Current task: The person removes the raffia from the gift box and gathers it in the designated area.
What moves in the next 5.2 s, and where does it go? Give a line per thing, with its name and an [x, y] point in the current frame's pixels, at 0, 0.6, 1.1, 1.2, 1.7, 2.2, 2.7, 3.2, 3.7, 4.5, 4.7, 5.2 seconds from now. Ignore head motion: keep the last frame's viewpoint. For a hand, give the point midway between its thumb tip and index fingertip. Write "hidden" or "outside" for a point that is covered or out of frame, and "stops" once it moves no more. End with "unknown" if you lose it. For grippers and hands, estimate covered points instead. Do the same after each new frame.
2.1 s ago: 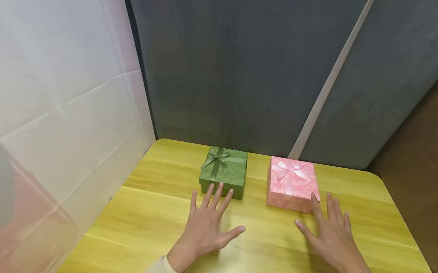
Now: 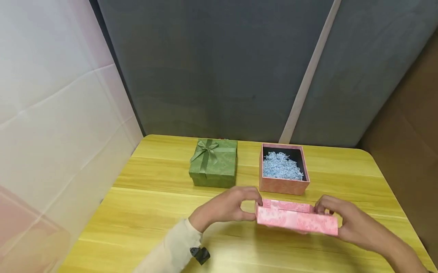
pink gift box lid: [296, 218] [287, 230] stops
light blue raffia bunch: [281, 167] [281, 167] [281, 167] [281, 167] [281, 167] [281, 167] [274, 165] [289, 157] [303, 148] [333, 185] [332, 185] [328, 188]
left hand: [250, 212] [250, 224] [252, 227] [252, 227] [254, 228] [256, 171] [256, 161] stops
right hand: [305, 221] [297, 235] [299, 235] [299, 236] [295, 234] [285, 174] [260, 170] unknown

